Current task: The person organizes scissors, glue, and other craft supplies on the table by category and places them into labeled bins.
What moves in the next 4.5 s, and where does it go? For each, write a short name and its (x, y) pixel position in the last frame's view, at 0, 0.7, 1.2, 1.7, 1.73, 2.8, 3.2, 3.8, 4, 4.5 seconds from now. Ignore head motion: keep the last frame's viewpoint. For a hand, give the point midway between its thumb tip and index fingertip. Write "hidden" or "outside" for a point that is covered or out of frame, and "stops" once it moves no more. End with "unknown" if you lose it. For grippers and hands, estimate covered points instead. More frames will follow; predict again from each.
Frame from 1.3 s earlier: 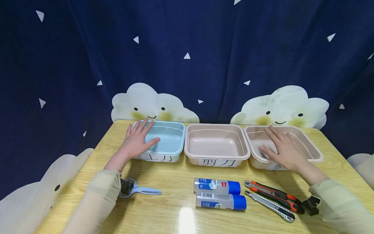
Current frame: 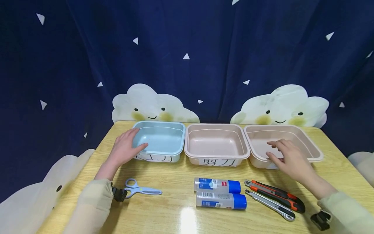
orange and black utility knives: (275, 194) (275, 194) (275, 194) (274, 193) (274, 193) (250, 176) (229, 167) (205, 153) (198, 147) (184, 142)
left hand: (145, 136) (136, 143) stops
right hand: (269, 149) (272, 179) (269, 191) (270, 193) (270, 194) (254, 176) (234, 168) (211, 152) (203, 147) (190, 142)

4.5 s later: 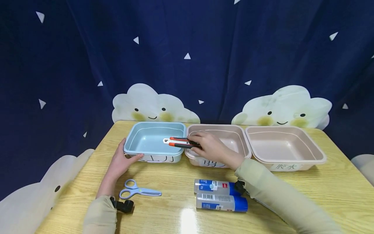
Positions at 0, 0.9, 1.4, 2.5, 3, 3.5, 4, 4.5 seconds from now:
orange and black utility knives: (185, 143) (163, 140) (158, 137) (162, 142) stops
right hand: (191, 143) (169, 140) (162, 138) (167, 144) (167, 145) (168, 146) (167, 141) (168, 137)

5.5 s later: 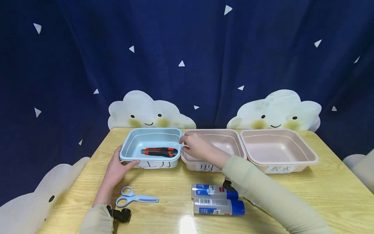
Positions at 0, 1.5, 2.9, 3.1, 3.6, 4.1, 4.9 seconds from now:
silver utility knife: hidden (270, 210) (266, 208) (267, 209) (268, 209) (267, 202) (240, 179)
right hand: (183, 145) (232, 170) (259, 208) (263, 209) (269, 211) (267, 205) (245, 181)

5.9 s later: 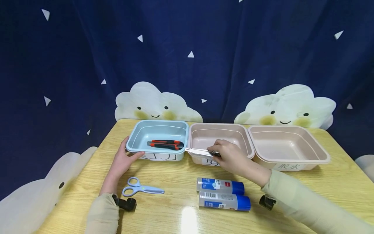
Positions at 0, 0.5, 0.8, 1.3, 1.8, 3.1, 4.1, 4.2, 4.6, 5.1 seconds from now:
silver utility knife: (206, 153) (191, 147) (182, 146) (172, 142) (167, 137) (165, 142) hidden hidden hidden hidden
right hand: (211, 153) (197, 147) (189, 146) (178, 141) (172, 137) (170, 144) (167, 141) (166, 141) (163, 146) (156, 158)

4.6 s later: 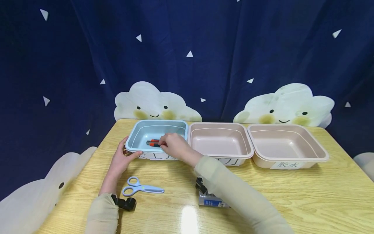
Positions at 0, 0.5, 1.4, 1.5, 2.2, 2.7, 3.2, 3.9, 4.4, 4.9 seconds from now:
light blue scissors: (142, 188) (142, 188) (142, 188) (142, 188) (144, 188) (147, 183) (151, 180) (169, 164) (183, 152) (195, 143)
right hand: (162, 146) (156, 157) (151, 189) (151, 190) (153, 191) (159, 186) (163, 181) (179, 162) (192, 151) (205, 143)

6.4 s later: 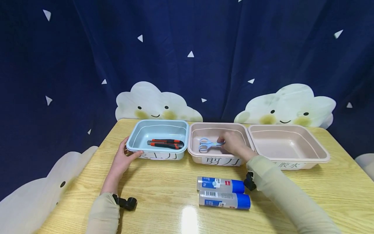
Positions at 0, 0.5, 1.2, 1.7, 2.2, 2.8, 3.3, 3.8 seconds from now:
right hand: (222, 145) (222, 146) (223, 144) (220, 141) (225, 147) (229, 160) (223, 183) (221, 198)

